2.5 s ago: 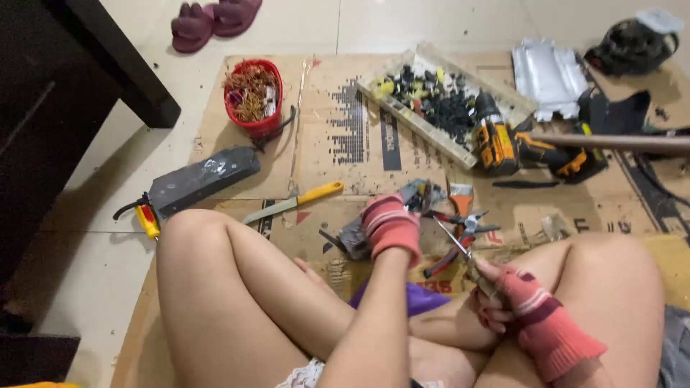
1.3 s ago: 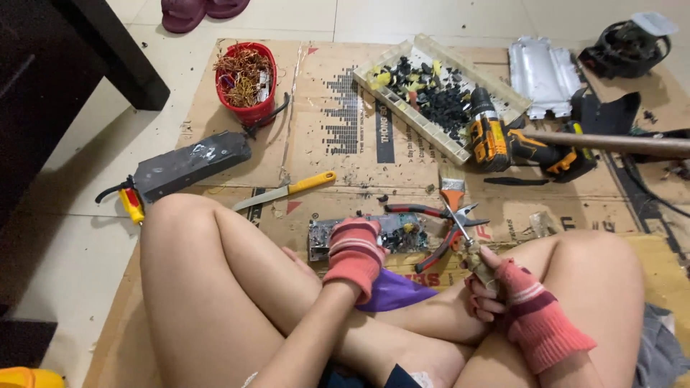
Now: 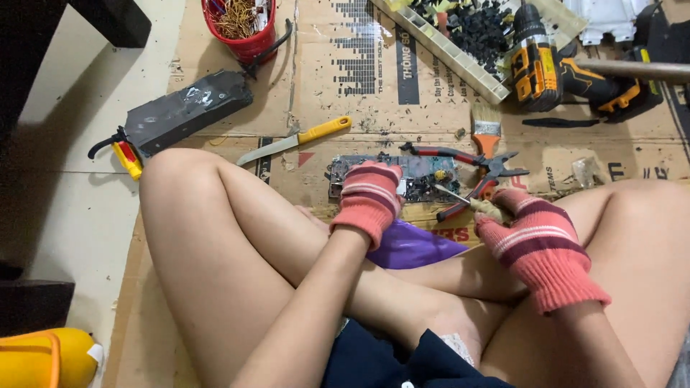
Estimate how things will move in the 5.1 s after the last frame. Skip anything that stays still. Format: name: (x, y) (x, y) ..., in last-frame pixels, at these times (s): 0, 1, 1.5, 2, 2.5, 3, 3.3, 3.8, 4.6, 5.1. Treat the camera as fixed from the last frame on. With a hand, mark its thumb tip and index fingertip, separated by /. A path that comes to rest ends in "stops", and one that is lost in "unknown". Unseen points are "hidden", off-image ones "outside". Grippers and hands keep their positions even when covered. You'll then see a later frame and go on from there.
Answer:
gray circuit board: (392, 179) (374, 168) stops
screwdriver with cloth-wrapped handle: (477, 206) (425, 199) (426, 194) (422, 192) (418, 192) (415, 192) (415, 188) (436, 188) (414, 190) (428, 192)
left hand: (397, 204)/(386, 168) (394, 157)/(391, 152) stops
right hand: (484, 226)/(493, 202) (421, 203)/(436, 201) (418, 200)/(429, 197) (416, 194)/(428, 188) (410, 192)/(422, 190) (411, 189)/(419, 194) (416, 188)/(407, 189) (430, 201)/(438, 193) (393, 194)/(406, 190) (418, 198)/(430, 192)

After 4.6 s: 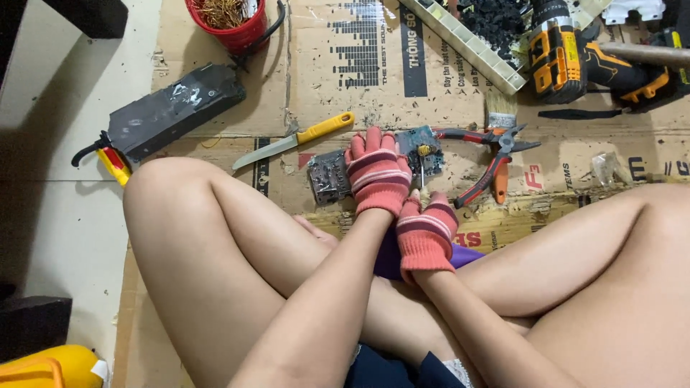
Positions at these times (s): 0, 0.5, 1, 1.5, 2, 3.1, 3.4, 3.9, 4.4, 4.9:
gray circuit board: (375, 166) (377, 166) (376, 166) (379, 167) (378, 165) (379, 163) (380, 149) (373, 132) (375, 136) (377, 146)
screwdriver with cloth-wrapped handle: (423, 191) (437, 192) (439, 191) (448, 170) (516, 168) (555, 153) hidden hidden hidden hidden
red and black pliers: (493, 151) (493, 151) (493, 151) (493, 151) (493, 151) (512, 134) (566, 151) (479, 249) (436, 228) (471, 202)
small yellow coil: (424, 150) (424, 150) (424, 150) (424, 150) (424, 150) (430, 158) (431, 136) (425, 112) (435, 136) (439, 129)
left hand: (402, 158)/(391, 145) (403, 160)/(394, 146) (403, 159)/(392, 146) (408, 163)/(399, 147) (405, 162)/(395, 142) (396, 194)/(378, 134) (392, 171)/(370, 120) (393, 158)/(363, 105) (368, 147)/(390, 100) (385, 167)/(393, 115)
right hand: (400, 199)/(415, 192) (428, 203)/(440, 193) (434, 208)/(446, 201) (440, 167)/(459, 179) (512, 173)/(529, 173) (489, 141)/(483, 141) (546, 144)/(519, 124) (548, 201)/(502, 190) (514, 198)/(488, 192) (516, 199)/(505, 168)

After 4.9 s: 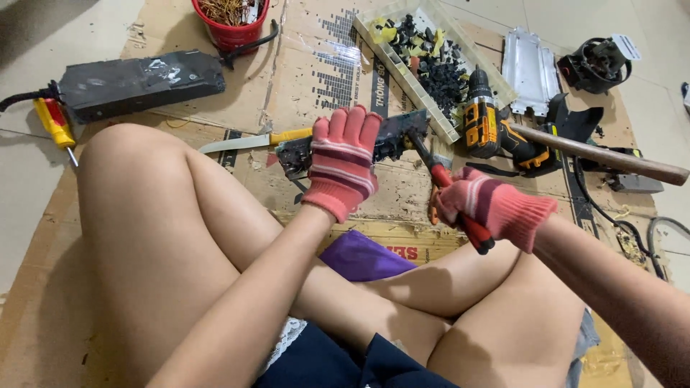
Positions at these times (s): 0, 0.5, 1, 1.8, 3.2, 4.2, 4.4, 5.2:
gray circuit board: (354, 143) (350, 139) (334, 134) (353, 163) (333, 110) (352, 137) (349, 138) (351, 144)
red and black pliers: (442, 178) (441, 174) (440, 171) (438, 197) (431, 169) (425, 183) (415, 183) (427, 177)
small yellow coil: (409, 140) hidden hidden hidden hidden (418, 129) (406, 138) (400, 156)
left hand: (354, 164)/(374, 121) (354, 159)/(376, 115) (342, 168)/(358, 113) (343, 199)/(384, 158) (339, 141)/(375, 109) (356, 162)/(356, 111) (338, 154)/(364, 116) (340, 163)/(365, 124)
right hand: (449, 211)/(442, 189) (443, 211)/(449, 222) (444, 203)/(449, 180) (433, 168)/(451, 167) (446, 197)/(444, 174) (465, 200)/(434, 154) (450, 188)/(422, 184) (418, 218)/(444, 201)

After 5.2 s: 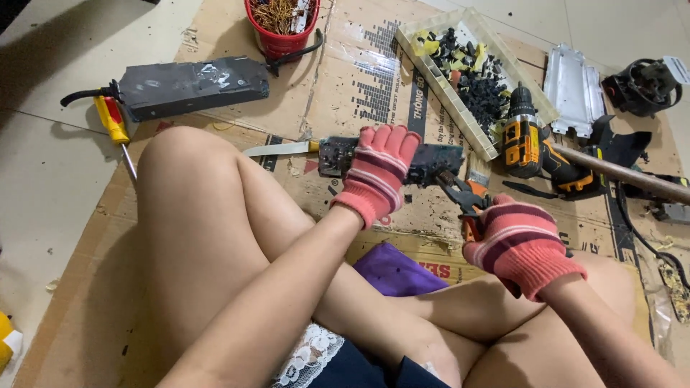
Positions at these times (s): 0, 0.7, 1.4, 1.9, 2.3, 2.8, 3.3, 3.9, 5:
gray circuit board: (390, 161) (374, 136) (361, 165) (368, 159) stops
red and black pliers: (470, 200) (430, 217) (459, 254) (444, 252) (441, 253) (437, 251) (437, 238) (487, 169) (475, 173)
small yellow coil: (443, 178) (423, 167) (469, 220) (454, 210) (446, 211) (434, 208) (391, 182) (349, 157) (363, 173)
left hand: (381, 179)/(411, 143) (379, 159)/(379, 111) (434, 174)/(427, 154) (429, 208)/(438, 209) (436, 209)/(446, 208) (436, 206)/(439, 210) (379, 135)/(376, 132) (352, 155)/(353, 153) (365, 174)/(366, 166)
right hand: (458, 241)/(485, 226) (471, 236)/(441, 233) (486, 273)/(470, 266) (479, 280)/(461, 274) (477, 280)/(460, 280) (468, 284)/(454, 275) (473, 287)/(449, 265) (511, 185)/(506, 178) (450, 234)/(429, 237)

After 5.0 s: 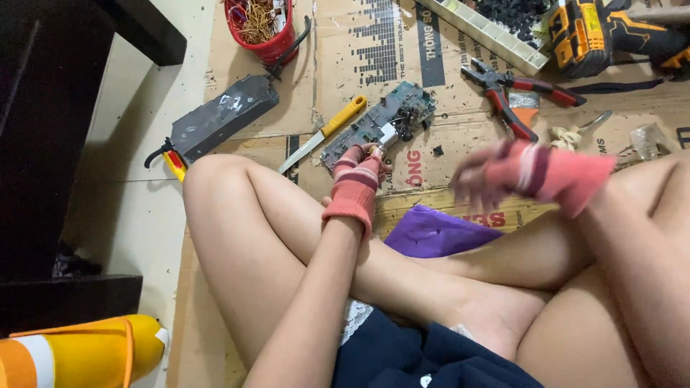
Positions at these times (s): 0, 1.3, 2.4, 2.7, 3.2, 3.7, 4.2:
gray circuit board: (378, 130) (378, 130) (378, 130) (378, 130) (378, 128) (393, 91) (408, 63)
small yellow coil: (375, 152) (380, 154) (476, 166) (469, 174) (358, 160) (342, 156) (341, 157)
left hand: (377, 152)/(377, 144) (373, 145)/(376, 148) (461, 162)/(471, 156) (461, 164)/(468, 163) (347, 152)/(355, 149) (332, 159)/(344, 150) (341, 147)/(348, 145)
right hand: (470, 186)/(453, 196) (444, 155)/(447, 131) (481, 183)/(491, 164) (474, 186)/(488, 172) (390, 141)/(403, 128) (401, 83)/(415, 62) (328, 136)/(316, 124)

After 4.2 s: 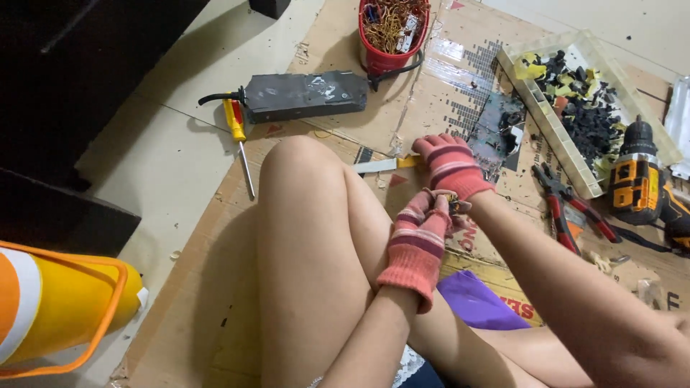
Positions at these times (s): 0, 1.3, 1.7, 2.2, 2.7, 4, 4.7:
small yellow coil: (451, 200) (313, 120) (319, 114) hidden hidden (447, 186) (447, 186)
yellow-handled knife: (397, 164) (518, 168) stops
dark gray power supply casing: (306, 95) (322, 111) (383, 161) (439, 194) stops
yellow and red screwdriver: (235, 123) (235, 123) (235, 123) (235, 123) (235, 123) (411, 63) (353, 133)
left hand: (461, 194)/(459, 192) (298, 114)/(302, 110) (307, 104)/(314, 103) (454, 166)/(445, 163) (419, 186)/(397, 175) (382, 59)/(376, 58) (333, 135)/(316, 129)
right hand: (420, 167)/(414, 150) (346, 139)/(357, 107) (419, 197)/(432, 150) (521, 258)/(541, 224) (547, 272)/(553, 258) (566, 266)/(562, 257) (567, 273)/(605, 268)

